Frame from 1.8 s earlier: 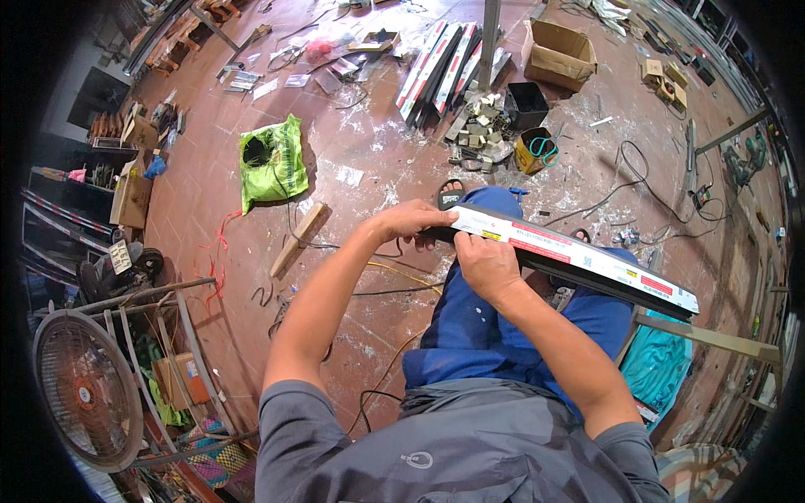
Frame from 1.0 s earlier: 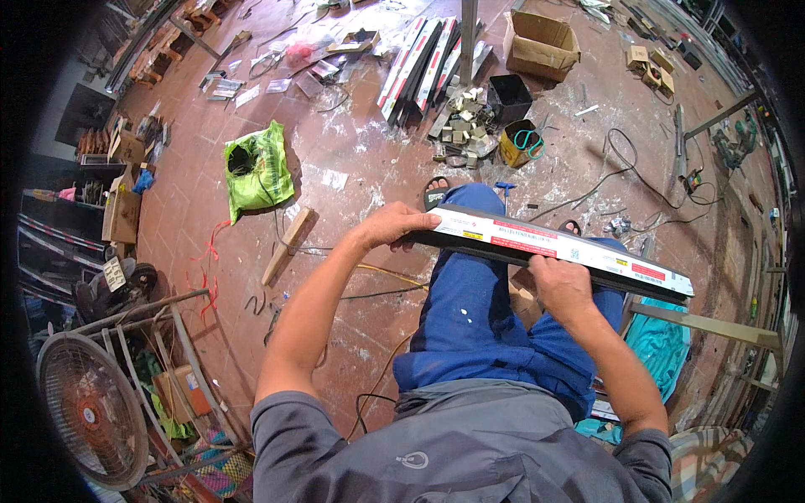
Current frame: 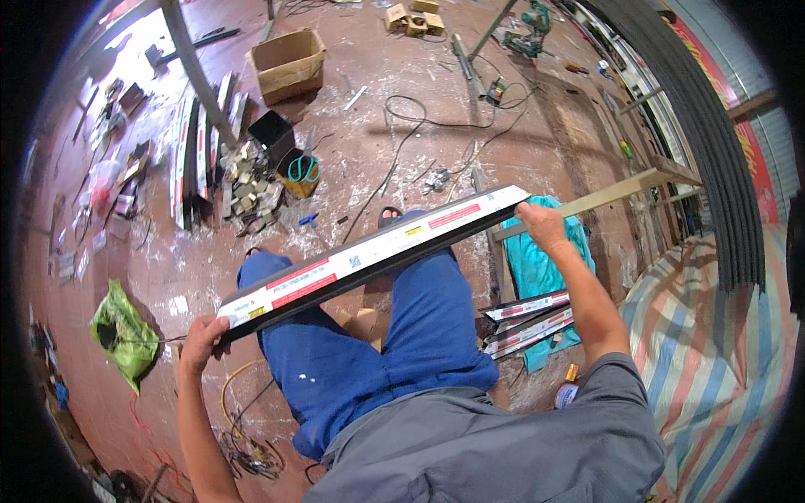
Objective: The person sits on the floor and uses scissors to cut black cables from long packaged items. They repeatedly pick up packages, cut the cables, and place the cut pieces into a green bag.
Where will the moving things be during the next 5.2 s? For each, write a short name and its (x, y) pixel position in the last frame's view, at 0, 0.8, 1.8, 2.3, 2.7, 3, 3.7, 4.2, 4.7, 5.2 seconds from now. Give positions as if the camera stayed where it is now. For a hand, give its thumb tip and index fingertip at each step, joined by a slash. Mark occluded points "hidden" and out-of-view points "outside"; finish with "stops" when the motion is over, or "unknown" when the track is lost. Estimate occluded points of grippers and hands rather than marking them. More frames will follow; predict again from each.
long black aluminium profile with white and red label film: (371, 260) (382, 257) (388, 249) (384, 249) (381, 249) (378, 249) (378, 250) (378, 254) (385, 247) (385, 250)
long black rubber seal cable: (174, 338) (179, 323) (175, 332) (171, 330) (171, 331) hidden hidden hidden hidden hidden
left hand: (225, 319)/(226, 336) (218, 317)/(224, 334) (215, 315)/(224, 329) (203, 344)/(205, 347) (208, 340)/(209, 341) (204, 340)/(211, 333) (216, 319)/(226, 331) (215, 315)/(223, 333) (215, 315)/(225, 328) (215, 314)/(225, 324)
right hand: (520, 214)/(522, 211) (506, 215)/(504, 227) (516, 211)/(523, 207) (526, 211)/(524, 206) (531, 211)/(519, 198) (523, 204)/(517, 198) (512, 214)/(512, 222) (540, 215)/(529, 216) (530, 207)/(528, 210) (530, 209)/(528, 213)

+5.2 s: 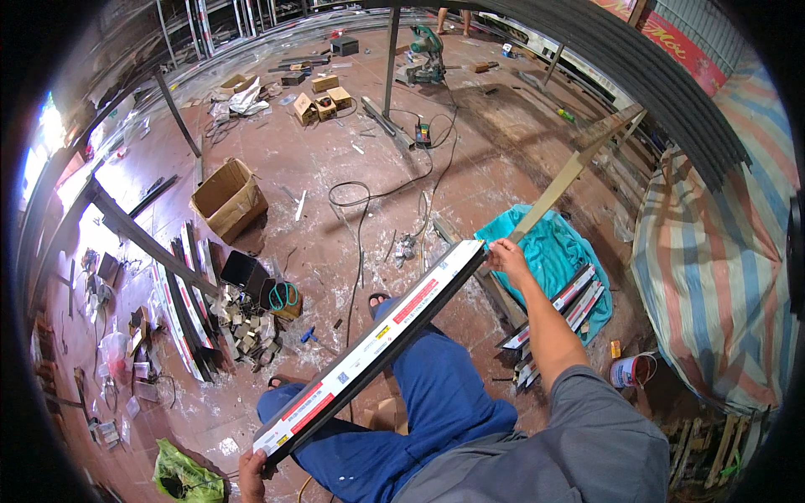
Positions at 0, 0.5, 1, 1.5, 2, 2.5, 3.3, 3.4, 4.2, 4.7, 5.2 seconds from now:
long black aluminium profile with white and red label film: (372, 348) (374, 349) (377, 349) (373, 355) (367, 356) (347, 374) (223, 450) (226, 444) (218, 432) (218, 440) (215, 454)
large scissors with teal handles: (283, 292) (283, 292) (283, 292) (283, 292) (283, 292) (283, 292) (283, 292) (283, 292) (297, 278) (204, 358) (200, 404)
long black rubber seal cable: hidden hidden hidden hidden hidden (255, 469) outside (167, 489) (202, 459) (196, 438) (220, 464)
left hand: (257, 448)/(269, 453) (256, 449)/(269, 452) (247, 454)/(256, 458) (254, 468)/(254, 474) (266, 471)/(261, 466) (284, 457)/(292, 450) (170, 468)/(173, 475) (178, 451)/(178, 460) (198, 431)/(194, 446) (199, 431)/(192, 438) (197, 447)/(192, 449)
right hand: (491, 243)/(491, 248) (493, 250)/(495, 254) (503, 251)/(490, 255) (502, 252)/(485, 249) (493, 240)/(468, 239) (464, 249)/(448, 252) (335, 342)/(346, 347) (324, 333)/(334, 337) (299, 287)/(304, 281) (207, 363)/(219, 361) (211, 409)/(208, 404)

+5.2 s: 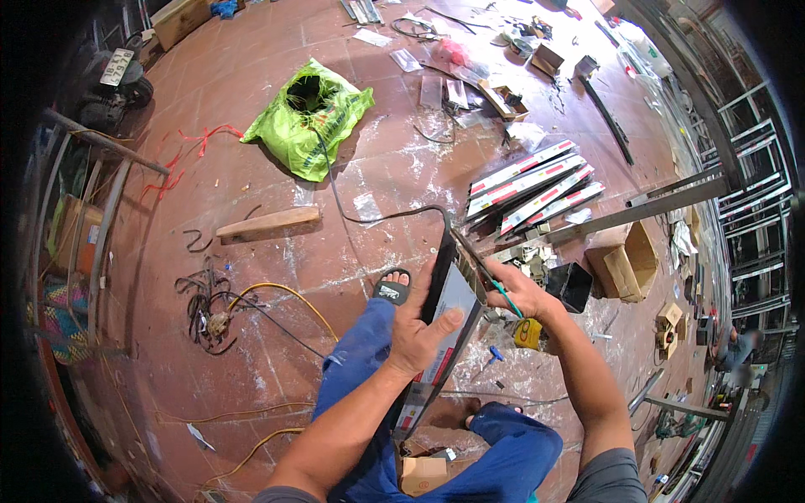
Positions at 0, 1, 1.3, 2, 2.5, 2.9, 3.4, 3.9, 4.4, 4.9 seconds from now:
long black aluminium profile with white and red label film: (444, 337) (444, 331) (443, 332) (448, 318) (443, 320) (436, 329) (381, 286) (455, 198) (540, 201) (545, 215)
large scissors with teal handles: (491, 278) (494, 264) (487, 257) (485, 244) (476, 240) (531, 327) (558, 360) (552, 354) (532, 362) (533, 369)
long black rubber seal cable: (358, 220) (367, 213) (381, 201) (371, 208) (369, 258) stops
left hand: (462, 311)/(433, 259) (469, 308)/(442, 259) (470, 306)/(440, 256) (480, 304)/(444, 253) (474, 306)/(438, 254) (457, 296)/(442, 270) (215, 232)/(230, 225) (334, 201)/(346, 201) (471, 213)/(481, 209) (413, 252)/(405, 249)
right hand: (486, 300)/(483, 280) (492, 291)/(481, 266) (482, 279)/(480, 251) (473, 273)/(476, 238) (463, 263)/(481, 251) (511, 335)/(510, 342) (546, 353)/(542, 359) (534, 351)/(528, 359) (509, 371)/(508, 378) (514, 378)/(514, 386)

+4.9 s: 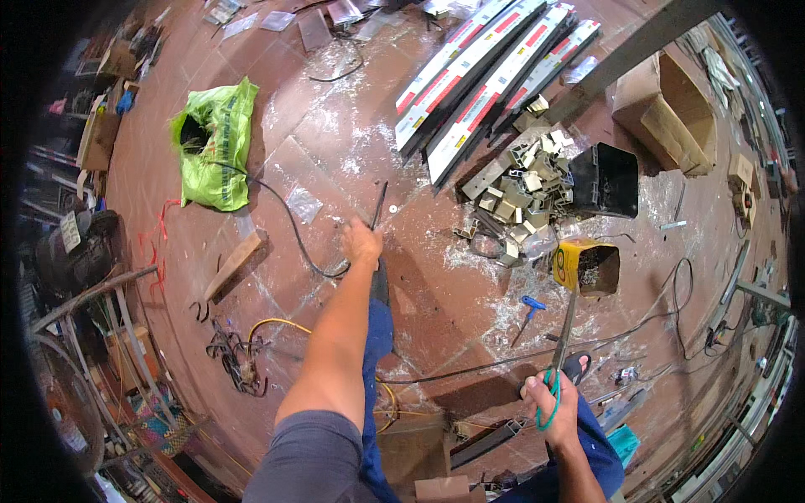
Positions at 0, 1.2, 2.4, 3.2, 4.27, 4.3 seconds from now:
large scissors with teal handles: (556, 367) outside hidden outside stops
long black rubber seal cable: (314, 268) outside hidden hidden hidden hidden
left hand: (374, 223)/(364, 224) outside outside outside outside outside
right hand: (532, 379)/(537, 386) outside outside outside outside outside

